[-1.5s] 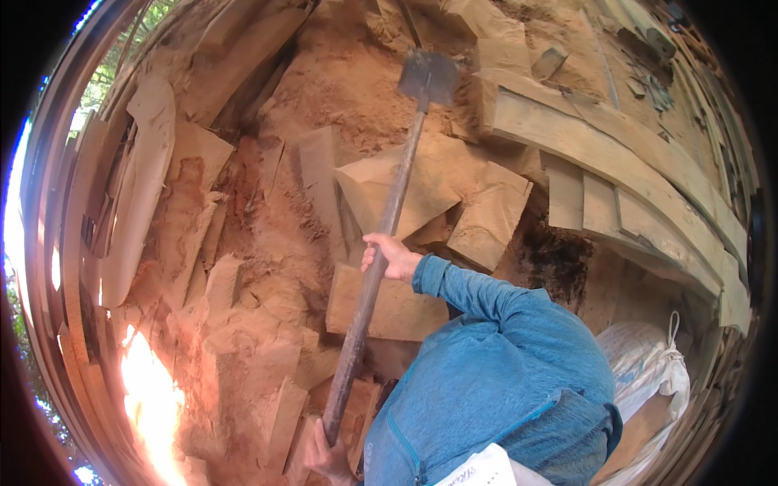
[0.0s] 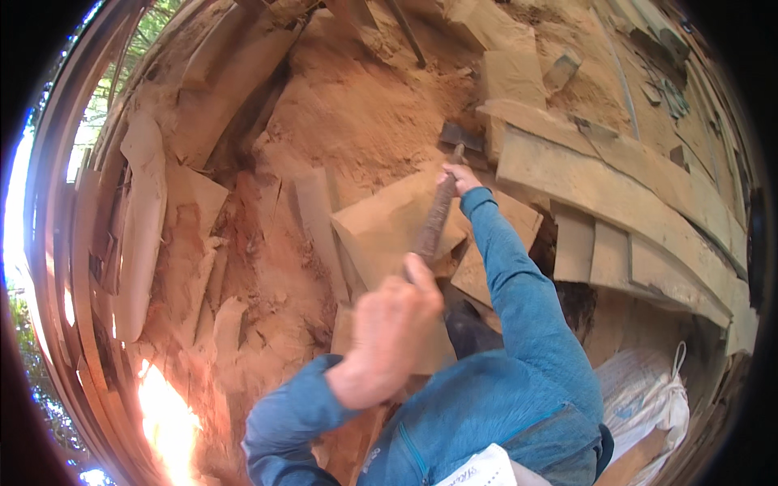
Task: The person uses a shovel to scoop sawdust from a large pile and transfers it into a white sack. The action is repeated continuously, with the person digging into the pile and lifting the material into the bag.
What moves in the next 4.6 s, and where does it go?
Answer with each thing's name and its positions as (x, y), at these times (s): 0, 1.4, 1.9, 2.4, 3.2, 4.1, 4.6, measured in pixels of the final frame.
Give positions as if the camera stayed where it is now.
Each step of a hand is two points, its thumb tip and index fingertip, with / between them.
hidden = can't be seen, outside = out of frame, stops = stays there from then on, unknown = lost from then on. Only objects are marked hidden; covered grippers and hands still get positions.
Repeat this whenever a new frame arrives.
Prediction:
long wooden-handled shovel: (441, 204) (445, 190) (456, 194) (437, 206) (510, 232) (613, 450) (625, 382)
left hand: (424, 288)/(409, 257) (438, 280)/(425, 264) (447, 310)/(438, 293) (420, 361)/(411, 342) (358, 387)/(352, 366) (564, 401)/(589, 420) (452, 346)/(473, 338)
right hand: (442, 164)/(446, 169) (444, 166)/(445, 172) (454, 193)/(456, 200) (430, 217)/(433, 224) (498, 208)/(497, 218) (634, 449)/(628, 440) (634, 370)/(619, 367)

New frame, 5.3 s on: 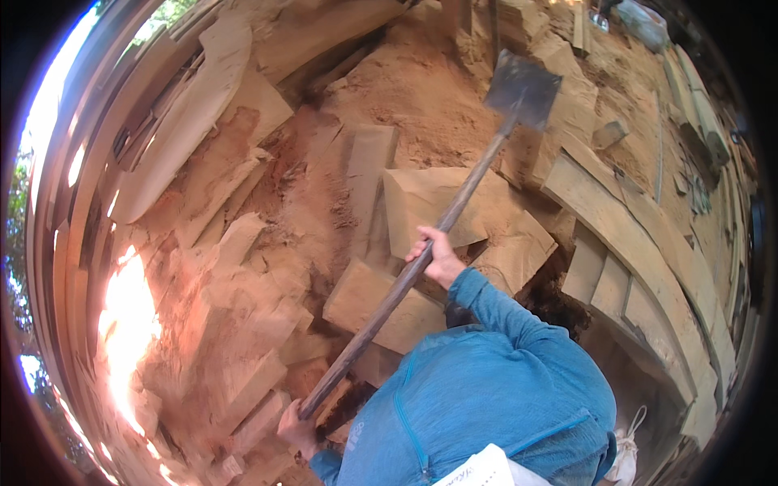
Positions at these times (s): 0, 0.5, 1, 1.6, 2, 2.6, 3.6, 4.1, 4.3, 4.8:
long wooden-handled shovel: (438, 237) (388, 244) (369, 199) (413, 212) (401, 202) (427, 197) (428, 177) (422, 191) (418, 188) (410, 225)
left hand: (303, 407)/(300, 401) (265, 461)/(258, 459) (263, 464)/(235, 433) outside/(322, 471) outside outside unknown
right hand: (421, 227)/(427, 237) (375, 239)/(376, 245) (386, 184)/(394, 186) (399, 179)/(399, 185) (384, 175)/(385, 180) (399, 175)/(398, 178) (410, 154)/(411, 157) (409, 176)/(411, 179) (411, 175)/(410, 177) (402, 207)/(400, 210)

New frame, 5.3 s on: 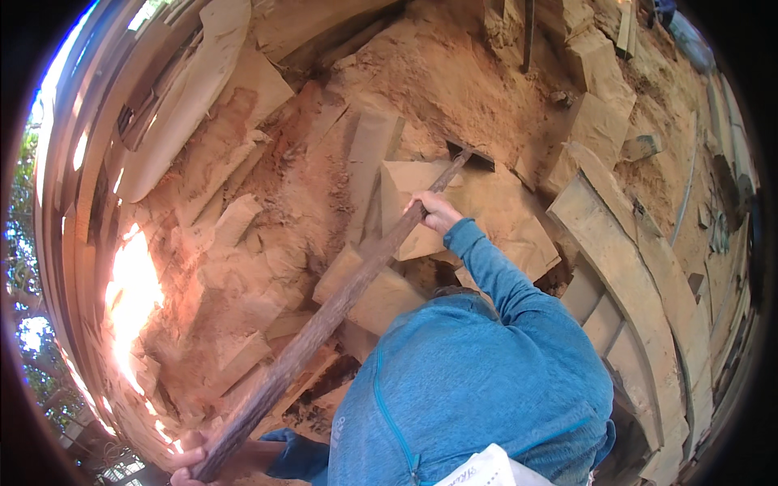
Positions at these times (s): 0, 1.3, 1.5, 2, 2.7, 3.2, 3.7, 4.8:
long wooden-handled shovel: (396, 236) (422, 217) (446, 208) (431, 213) (405, 240) (439, 230) (439, 242) (469, 191)
left hand: (181, 477)/(179, 464) (262, 391)/(264, 390) (275, 377)/(279, 376) (231, 396)/(245, 391) (217, 434)/(228, 428) (284, 384)/(287, 388) (252, 393)/(266, 395) (429, 222)/(424, 223)
right hand: (409, 194)/(407, 197) (445, 167)/(446, 176) (472, 158)/(470, 168) (447, 177)/(448, 186) (420, 200)/(420, 209) (465, 180)/(464, 187) (460, 199)/(462, 213) (501, 153)/(497, 159)

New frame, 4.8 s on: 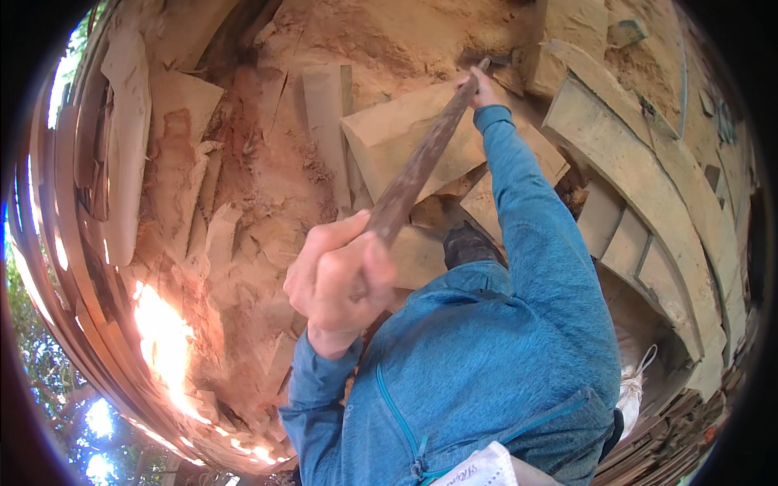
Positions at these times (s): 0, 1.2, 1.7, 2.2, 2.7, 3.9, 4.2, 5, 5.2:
long wooden-handled shovel: (440, 131) (461, 134) (468, 139) (457, 144) (452, 136) (592, 425) (598, 394) (427, 193) (405, 206)
left hand: (373, 233)/(365, 239) (434, 256)/(422, 245) (432, 276)/(424, 267) (400, 305)/(394, 293) (349, 320)/(338, 306) (551, 362)/(570, 385) (519, 303)/(546, 312) (351, 360)/(344, 352) (342, 379)/(332, 372)
right hand: (470, 68)/(468, 76) (462, 109)/(461, 119) (465, 131)/(466, 141) (448, 138)/(447, 149) (444, 108)/(442, 122) (612, 429)/(614, 415) (624, 400)/(617, 389) (404, 189)/(409, 198) (388, 198)/(391, 204)

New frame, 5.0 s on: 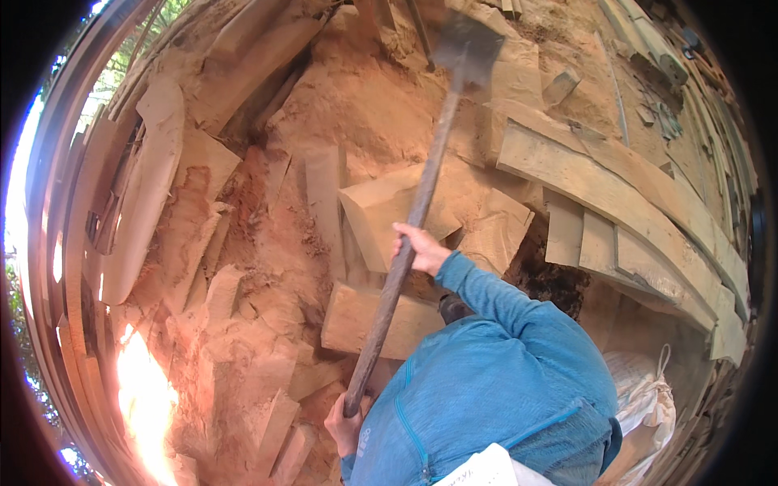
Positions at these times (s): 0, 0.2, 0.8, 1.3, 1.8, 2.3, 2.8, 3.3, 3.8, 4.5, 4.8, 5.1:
long wooden-handled shovel: (416, 225) (398, 242) (415, 203) (430, 138) (453, 177) (451, 187) (455, 177) (447, 184) (433, 190) (483, 198) (566, 241) (625, 338)
left hand: (356, 405)/(349, 395) (348, 425)/(337, 414) (328, 315)/(309, 269) (405, 147)/(395, 128) (450, 254)/(428, 240) (443, 285)/(426, 274) (440, 273)/(430, 262) (424, 288)/(417, 274) (399, 333)/(391, 321) (346, 359)/(340, 336) (368, 342)/(372, 317) (452, 313)/(480, 301)
right hand: (397, 225)/(401, 233) (383, 243)/(386, 249) (416, 189)/(415, 192) (436, 134)/(437, 134) (449, 169)/(451, 170) (449, 176)/(451, 181) (453, 167)/(454, 174) (446, 174)/(448, 180) (428, 181)/(431, 190) (486, 165)/(485, 176) (571, 210)/(567, 218) (647, 316)/(639, 320)

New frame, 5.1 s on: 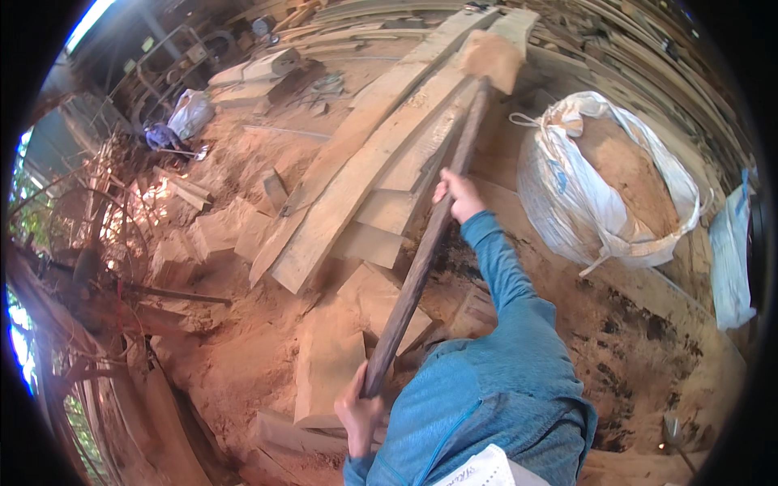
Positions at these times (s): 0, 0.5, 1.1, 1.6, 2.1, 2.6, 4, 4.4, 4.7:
long wooden-handled shovel: (444, 207) (537, 195) (377, 286) (338, 401) (248, 396) (185, 326) (225, 349) (248, 370) (280, 347)
left hand: (375, 386)/(366, 363) (417, 308)/(427, 282) (421, 445)/(415, 445) (500, 466)/(493, 470) (258, 454)/(240, 445) (142, 309)/(141, 316) (164, 365)/(170, 367) (219, 437)/(226, 438) (305, 393)/(298, 396)
right hand: (441, 169)/(444, 179) (555, 163)/(543, 179) (355, 280)/(366, 287) (334, 416)/(340, 415) (248, 387)/(249, 388) (214, 338)/(212, 338) (245, 337)/(244, 338) (260, 362)/(261, 363) (287, 341)/(288, 343)

